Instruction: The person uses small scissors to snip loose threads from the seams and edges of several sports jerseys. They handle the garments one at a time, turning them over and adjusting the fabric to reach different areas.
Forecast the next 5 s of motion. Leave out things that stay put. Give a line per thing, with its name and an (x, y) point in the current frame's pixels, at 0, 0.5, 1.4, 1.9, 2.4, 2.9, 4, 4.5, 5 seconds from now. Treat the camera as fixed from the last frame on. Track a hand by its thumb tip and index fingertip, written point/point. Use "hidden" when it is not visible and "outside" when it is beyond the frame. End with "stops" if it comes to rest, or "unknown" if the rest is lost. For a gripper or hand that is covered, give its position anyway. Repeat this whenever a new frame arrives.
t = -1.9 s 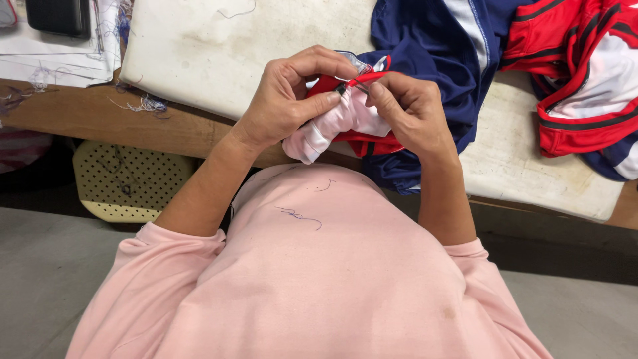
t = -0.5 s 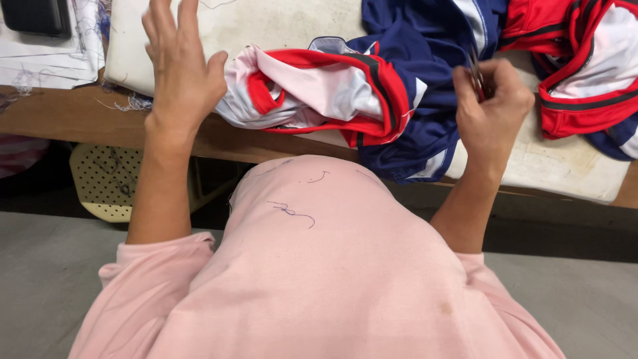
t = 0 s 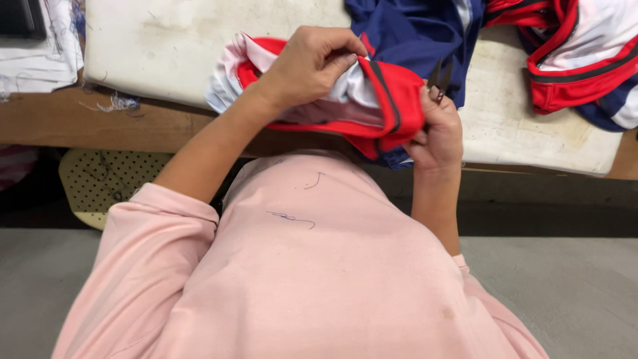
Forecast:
small black thread snips: (438, 84) (390, 106) (440, 60) (419, 41) (393, 101) (408, 98) (400, 92) (429, 47) outside
navy jersey with red and white trim: (364, 90) (359, 95) (356, 79) (347, 79) (351, 86) (360, 86) (363, 83) (362, 81) (372, 76)
left hand: (352, 58)/(364, 47) (319, 90)/(344, 46) (316, 66)/(346, 33) (254, 52)/(271, 12) (339, 88)/(360, 71) (374, 102)/(368, 93) (365, 90)/(366, 81) (332, 117)/(329, 93) (276, 102)/(278, 96)
right hand: (420, 88)/(414, 93) (376, 110)/(379, 104) (403, 62)/(405, 36) (404, 56)/(401, 55) (369, 101)/(391, 100) (392, 97)/(387, 92) (391, 91)/(386, 95) (414, 56)/(413, 62) outside/(497, 14)

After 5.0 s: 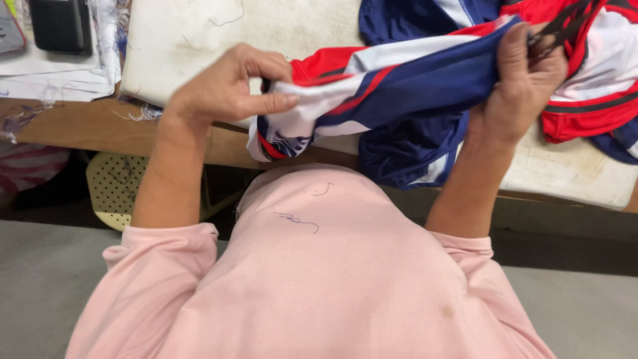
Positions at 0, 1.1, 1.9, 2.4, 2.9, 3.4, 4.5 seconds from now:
small black thread snips: (553, 32) (433, 81) (503, 106) (506, 104) (494, 89) (478, 114) hidden
navy jersey with red and white trim: (389, 95) (373, 87) (387, 92) (387, 93) (400, 100) (385, 76) (322, 91)
left hand: (298, 114)/(301, 108) (274, 39)/(304, 34) (261, 43)/(274, 43) (253, 37)/(276, 34) (355, 127)/(332, 46) (304, 33)/(325, 2) outside
right hand: (510, 28)/(511, 43) (413, 77)/(421, 73) (495, 111)/(484, 104) (494, 115)/(486, 102) (478, 102)/(477, 95) (442, 115)/(455, 96) outside

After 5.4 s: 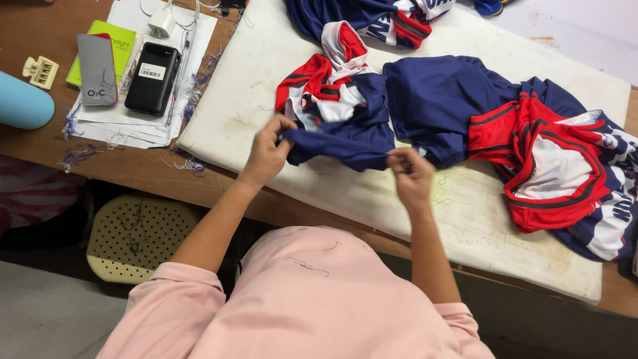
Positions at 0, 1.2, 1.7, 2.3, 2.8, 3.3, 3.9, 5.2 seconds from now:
small black thread snips: (402, 162) hidden (431, 181) (439, 193) (466, 215) (483, 219) (464, 205) (427, 191)
navy jersey with red and white trim: (337, 115) (406, 41) (338, 146) (335, 153) (329, 154) (341, 155) (345, 157) (345, 150)
right hand: (392, 158)/(392, 155) (610, 161)/(614, 142) (425, 178)/(441, 167) (432, 192)/(443, 186) (455, 210)/(461, 209) (475, 218)/(475, 225) (460, 208)/(448, 216) (416, 193)/(410, 189)

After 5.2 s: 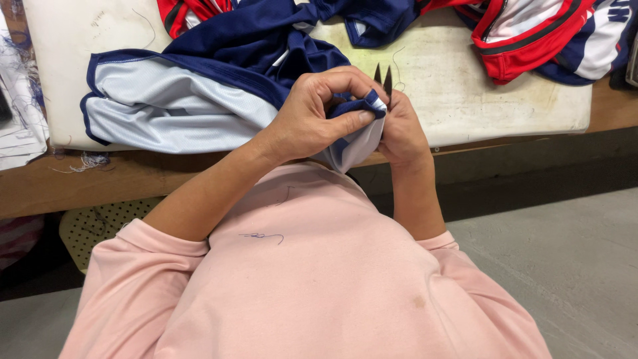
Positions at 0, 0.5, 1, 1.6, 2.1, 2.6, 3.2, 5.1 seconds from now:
small black thread snips: (383, 86) (399, 107) (397, 107) (411, 71) (426, 84) (412, 79) (408, 66) (494, 62)
navy jersey with red and white trim: (239, 90) (238, 91) (241, 91) (250, 88) (249, 92) (242, 89) (237, 90) (258, 75)
left hand: (371, 115)/(372, 109) (364, 98)/(367, 91) (363, 99)/(368, 93) (324, 39)/(329, 74) (330, 57)/(331, 79) (342, 80)/(350, 88) (322, 61)/(337, 58) (90, 79)/(76, 83)
right hand: (368, 96)/(361, 92) (389, 102)/(395, 101) (382, 100)/(387, 102) (394, 80)/(391, 84) (410, 87)/(405, 98) (394, 79)/(391, 88) (389, 52)/(392, 57) (471, 47)/(472, 47)

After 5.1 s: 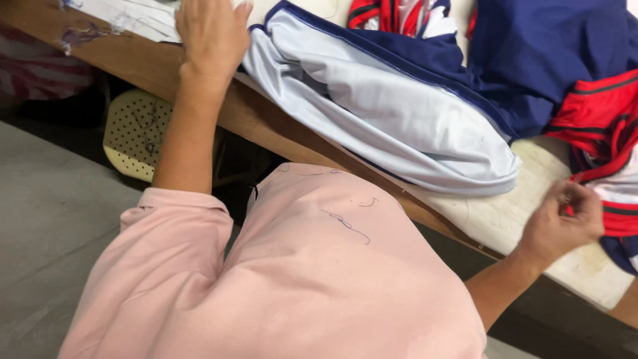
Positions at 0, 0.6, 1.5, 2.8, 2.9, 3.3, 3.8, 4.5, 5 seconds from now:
small black thread snips: (566, 205) (457, 101) (397, 119) (407, 127) (397, 124) (401, 127) (405, 103) (425, 104) (385, 113)
navy jersey with red and white trim: (384, 95) (396, 100) (420, 110) (421, 115) (420, 115) (420, 116) (424, 119) (420, 120) (418, 119)
left hand: (262, 7)/(247, 1) (313, 79)/(312, 38) (377, 105)/(390, 74) (374, 113)/(368, 101) (375, 114)/(368, 103) (377, 113)/(369, 100) (342, 94)/(347, 86) (340, 87)/(346, 95) (342, 84)/(348, 89)
right hand: (554, 183)/(557, 185) (445, 95)/(449, 92) (387, 121)/(407, 122) (395, 120)/(398, 114) (384, 123)/(394, 118) (385, 119)/(395, 120) (385, 104)/(390, 97) (397, 101)/(415, 93) (372, 113)/(389, 109)

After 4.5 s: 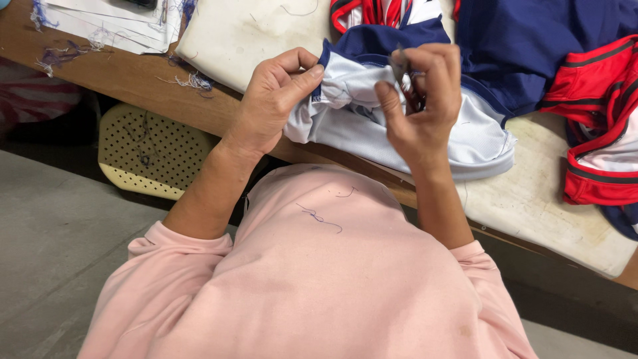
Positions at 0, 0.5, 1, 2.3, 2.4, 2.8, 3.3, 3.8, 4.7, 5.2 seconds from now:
small black thread snips: (407, 82) (368, 94) (368, 93) (547, 120) (555, 121) (461, 181) (460, 192) (459, 148) (454, 157) (446, 81)
navy jersey with red and white trim: (404, 100) (402, 98) (401, 100) (369, 84) (357, 93) (406, 87) (372, 93) (379, 82) (379, 74) (403, 90)
left hand: (319, 71)/(326, 80) (321, 68)/(327, 73) (323, 68)/(330, 74) outside outside (284, 65)/(267, 46) (247, 98)/(226, 72) (290, 66)/(287, 28) outside (415, 44)/(432, 19)
right hand: (379, 81)/(396, 71) (354, 96)/(371, 89) (356, 94)/(373, 89) (558, 121)/(562, 124) (534, 123)/(538, 126) (451, 179)/(466, 179) (451, 188)/(459, 200) (452, 149)/(470, 134) (445, 153)/(447, 146) (435, 85)/(454, 74)

